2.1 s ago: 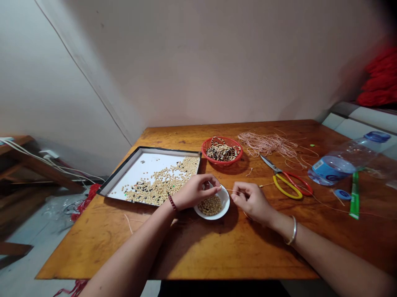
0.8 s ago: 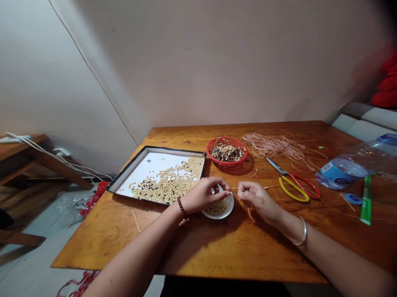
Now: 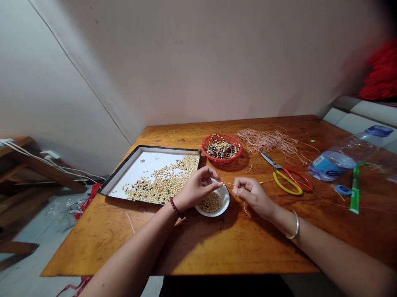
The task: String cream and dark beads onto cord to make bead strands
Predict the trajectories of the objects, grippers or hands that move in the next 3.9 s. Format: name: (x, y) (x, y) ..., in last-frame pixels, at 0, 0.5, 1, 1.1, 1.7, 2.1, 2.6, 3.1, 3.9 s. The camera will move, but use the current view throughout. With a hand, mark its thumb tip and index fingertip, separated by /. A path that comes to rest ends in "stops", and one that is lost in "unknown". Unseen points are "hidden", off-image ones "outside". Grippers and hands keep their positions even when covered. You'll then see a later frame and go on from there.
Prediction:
left hand: (223, 184)/(218, 180) (224, 185)/(215, 180) (224, 186)/(215, 183) (224, 187)/(216, 183) (224, 182)/(213, 177) (225, 183)/(212, 179) (224, 184)/(213, 180) (227, 188)/(215, 183) (223, 189)/(223, 190)

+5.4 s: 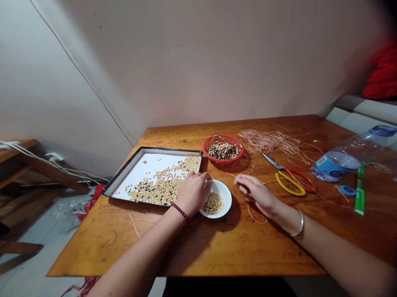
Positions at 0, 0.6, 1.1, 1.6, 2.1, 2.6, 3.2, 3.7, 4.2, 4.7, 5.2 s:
thin pink cord strung with cream beads: (238, 179) (238, 178) (237, 180) (237, 181) (238, 185) (238, 185) (238, 185) (238, 184) (238, 184) (238, 185) (232, 189)
left hand: (211, 182)/(209, 183) (226, 203)/(220, 194) (221, 202)/(218, 200) (221, 194)/(219, 193) (224, 186)/(218, 179) (224, 186)/(218, 180) (225, 186)/(219, 181) (225, 185)/(219, 180) (225, 183)/(220, 182) (226, 185)/(223, 183) (229, 189)/(229, 190)
right hand: (236, 179)/(236, 185) (237, 178)/(238, 185) (234, 180)/(236, 187) (236, 181)/(238, 190) (237, 182)/(244, 192) (239, 182)/(245, 192) (239, 182)/(245, 192) (239, 182)/(245, 193) (239, 182)/(245, 192) (238, 182)/(245, 193) (231, 183)/(233, 196)

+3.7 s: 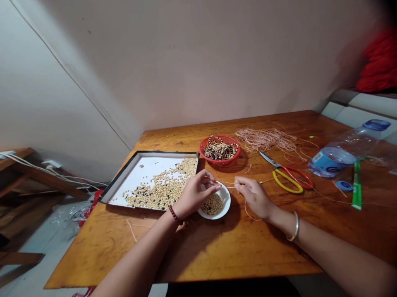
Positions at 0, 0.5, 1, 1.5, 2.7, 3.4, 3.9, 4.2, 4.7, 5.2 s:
left hand: (221, 187)/(215, 182) (221, 186)/(217, 184) (223, 187)/(219, 185) (225, 191)/(226, 192) (221, 201)/(215, 195) (219, 198)/(215, 199) (218, 192)/(216, 191) (219, 192)/(216, 191) (220, 191)/(220, 189) (220, 191)/(216, 182)
right hand: (235, 184)/(242, 194) (235, 183)/(242, 194) (234, 184)/(242, 194) (228, 185)/(230, 198) (233, 181)/(235, 185) (230, 186)/(236, 190) (232, 190)/(235, 194) (232, 191)/(234, 195) (231, 188)/(235, 191) (231, 187)/(235, 190)

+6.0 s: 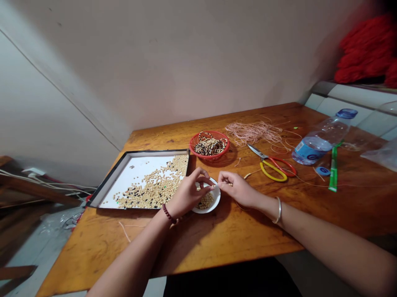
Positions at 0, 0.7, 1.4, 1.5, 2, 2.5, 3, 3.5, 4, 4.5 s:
left hand: (213, 188)/(209, 180) (210, 180)/(202, 172) (211, 182)/(203, 174) (211, 182)/(203, 174) (210, 180)/(203, 170) (211, 180)/(203, 171) (211, 180)/(204, 172) (213, 183)/(208, 179) (212, 183)/(212, 184) (211, 185)/(207, 183)
right hand: (217, 184)/(222, 187) (220, 178)/(225, 182) (219, 179)/(224, 183) (219, 179)/(224, 183) (221, 179)/(226, 182) (220, 179)/(225, 184) (220, 180)/(225, 185) (216, 183)/(221, 187) (219, 174)/(220, 182) (213, 182)/(218, 186)

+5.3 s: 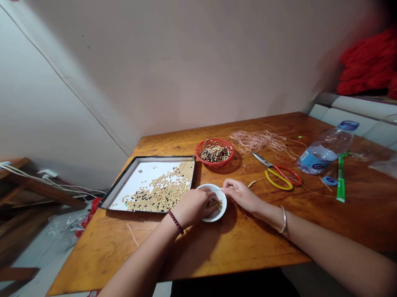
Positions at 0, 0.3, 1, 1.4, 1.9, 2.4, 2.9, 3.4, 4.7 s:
left hand: (215, 208)/(216, 203) (215, 200)/(215, 200) (220, 192)/(216, 192) (219, 193)/(217, 192) (219, 194)/(217, 192) (220, 193)/(218, 192) (222, 195)/(219, 194) (222, 195)/(217, 191) (220, 195)/(214, 184)

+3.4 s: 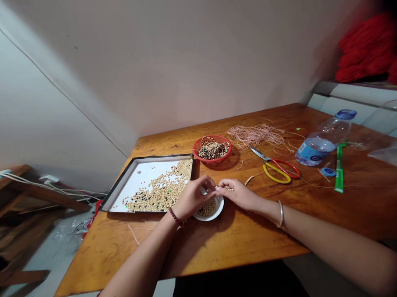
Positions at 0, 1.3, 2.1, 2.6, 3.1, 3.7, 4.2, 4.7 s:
left hand: (219, 192)/(215, 188) (217, 192)/(211, 181) (217, 193)/(207, 185) (219, 195)/(207, 186) (219, 194)/(208, 186) (216, 187)/(213, 189) (217, 189)/(217, 189) (212, 187)/(210, 184)
right hand: (215, 188)/(218, 194) (222, 190)/(226, 193) (221, 185)/(224, 189) (220, 187)/(224, 191) (220, 188)/(224, 191) (215, 187)/(220, 192) (219, 178)/(222, 186) (216, 183)/(220, 189)

